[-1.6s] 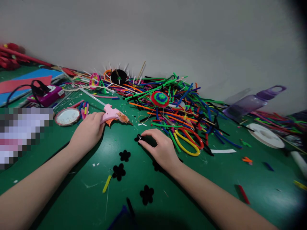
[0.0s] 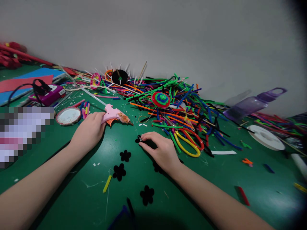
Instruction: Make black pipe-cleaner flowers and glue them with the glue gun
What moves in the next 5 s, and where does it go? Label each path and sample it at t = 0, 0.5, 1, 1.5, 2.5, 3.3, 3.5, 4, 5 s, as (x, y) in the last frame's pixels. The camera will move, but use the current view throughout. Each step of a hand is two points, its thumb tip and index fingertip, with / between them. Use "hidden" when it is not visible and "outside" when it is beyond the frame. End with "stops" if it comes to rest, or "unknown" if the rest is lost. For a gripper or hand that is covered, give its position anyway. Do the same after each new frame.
pink hot glue gun: (112, 114) (112, 114) (112, 114) (112, 114) (112, 114) (112, 114) (112, 115) (108, 108) (103, 114)
black pipe-cleaner flower: (139, 139) (139, 139) (139, 140) (139, 140) (139, 139) (140, 139) (144, 137) (148, 133) (149, 133)
black pipe-cleaner flower: (125, 156) (125, 156) (125, 156) (125, 156) (125, 156) (125, 156) (125, 156) (125, 156) (135, 145)
left hand: (105, 122)/(106, 117) (105, 122)/(106, 117) (105, 122)/(106, 117) (105, 122)/(106, 117) (105, 122)/(105, 117) (105, 121)/(105, 117) (105, 122)/(105, 116) (101, 120)/(102, 112) (97, 124)/(97, 123)
right hand: (141, 142)/(140, 142) (141, 142)/(140, 141) (143, 140)/(140, 142) (143, 138)/(141, 141) (144, 137)/(142, 138) (142, 144)/(143, 138) (147, 141)/(147, 136) (154, 137)/(150, 134) (125, 208)/(130, 150)

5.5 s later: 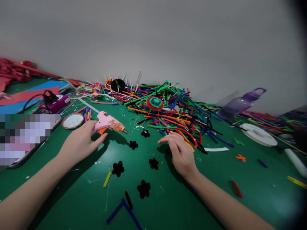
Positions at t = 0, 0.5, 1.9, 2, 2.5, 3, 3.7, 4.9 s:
pink hot glue gun: (106, 123) (113, 125) (115, 127) (115, 127) (115, 127) (115, 127) (108, 121) hidden
left hand: (105, 134)/(100, 127) (109, 134)/(104, 125) (107, 133)/(107, 127) (107, 134)/(106, 127) (109, 135)/(107, 126) (109, 135)/(106, 127) (106, 132)/(101, 119) unknown
right hand: (170, 139)/(160, 145) (169, 137)/(161, 147) (166, 140)/(161, 150) (166, 140)/(161, 151) (150, 146)/(148, 144) (141, 142)/(140, 147) (147, 147)/(143, 151) (72, 122)/(70, 127)

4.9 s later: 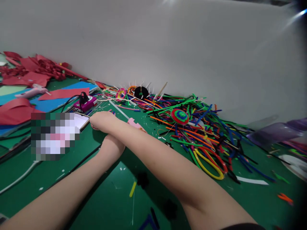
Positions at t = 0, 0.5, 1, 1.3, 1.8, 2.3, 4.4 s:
pink hot glue gun: hidden hidden (126, 136) (133, 127) (133, 127) (134, 128) (128, 134)
right hand: (99, 123)/(97, 127) (98, 122)/(95, 125) (92, 104)/(84, 104) (165, 132)/(161, 135) (177, 158)/(176, 154) (176, 153)/(174, 148) (107, 103)/(96, 102)

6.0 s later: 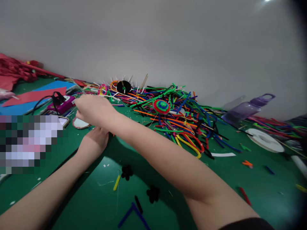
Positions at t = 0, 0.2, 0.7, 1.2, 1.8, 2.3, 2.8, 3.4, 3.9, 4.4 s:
black pipe-cleaner flower: (148, 152) (148, 152) (148, 152) (148, 152) (148, 152) (148, 151) (148, 151) (148, 152) (164, 142) (162, 144)
right hand: (81, 109)/(80, 112) (112, 106)/(109, 109) (152, 149)/(149, 150) (151, 151)/(147, 150) (150, 154)/(150, 149) (150, 153)/(150, 153) (150, 153)/(149, 151) (149, 155)/(151, 150) (168, 144)/(165, 141) (131, 181)/(129, 168)

